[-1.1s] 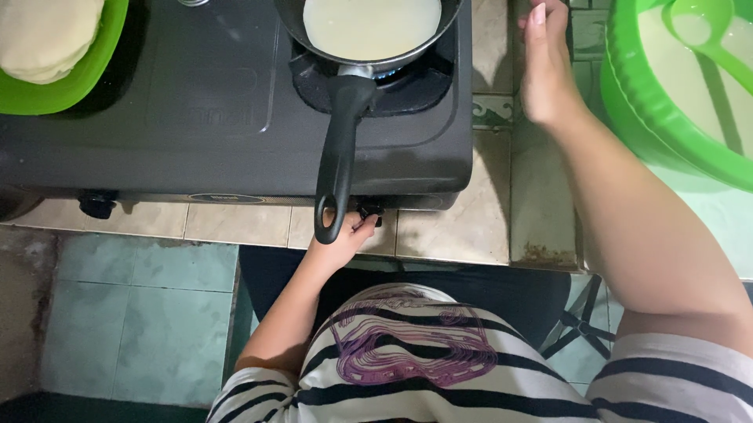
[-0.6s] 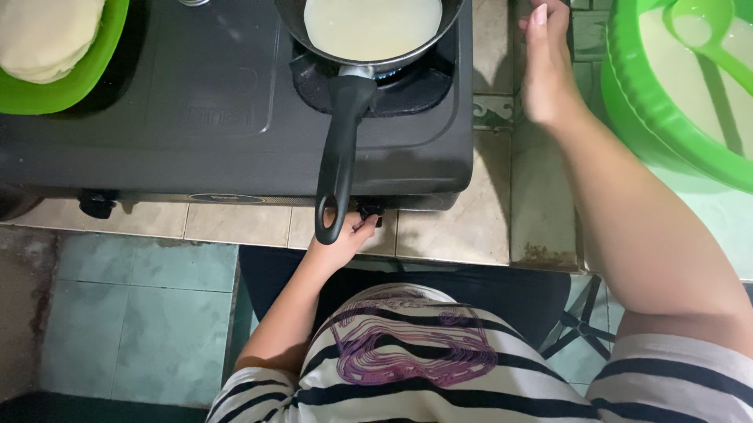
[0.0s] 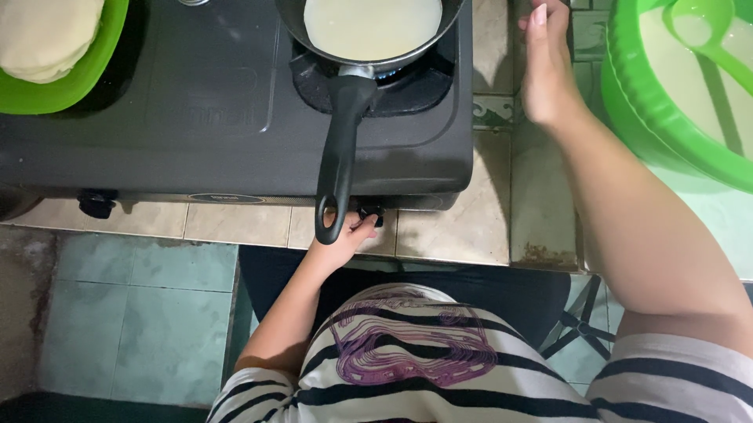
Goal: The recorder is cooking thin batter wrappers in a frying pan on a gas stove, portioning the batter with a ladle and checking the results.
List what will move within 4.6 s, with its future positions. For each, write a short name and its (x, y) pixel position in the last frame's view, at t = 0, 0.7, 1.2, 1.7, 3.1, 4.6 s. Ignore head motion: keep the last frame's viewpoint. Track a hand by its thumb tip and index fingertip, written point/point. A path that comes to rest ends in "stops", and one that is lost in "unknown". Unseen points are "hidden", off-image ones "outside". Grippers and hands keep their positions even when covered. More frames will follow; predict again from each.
left hand: (375, 221)/(369, 228) (358, 221)/(354, 221) (184, 158)/(220, 178) outside outside outside
right hand: (545, 14)/(532, 5) (545, 14)/(534, 5) (545, 14)/outside (533, 18)/outside (540, 5)/outside (514, 27)/outside

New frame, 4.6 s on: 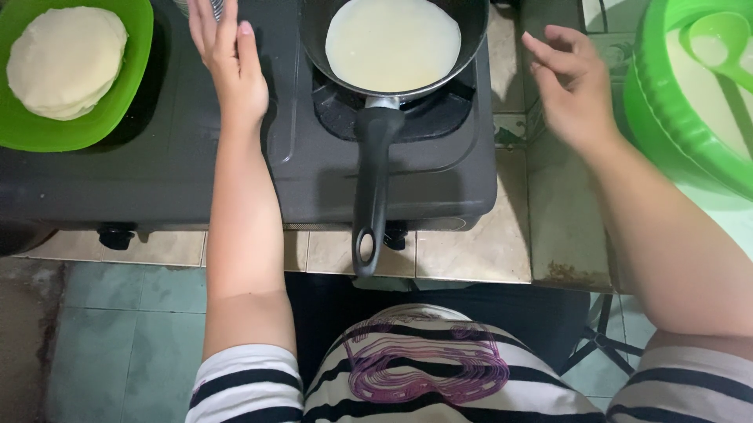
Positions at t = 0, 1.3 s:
left hand: (242, 27)/outside (248, 30)/(251, 39)
right hand: (538, 67)/(527, 40) (537, 71)/(542, 68)

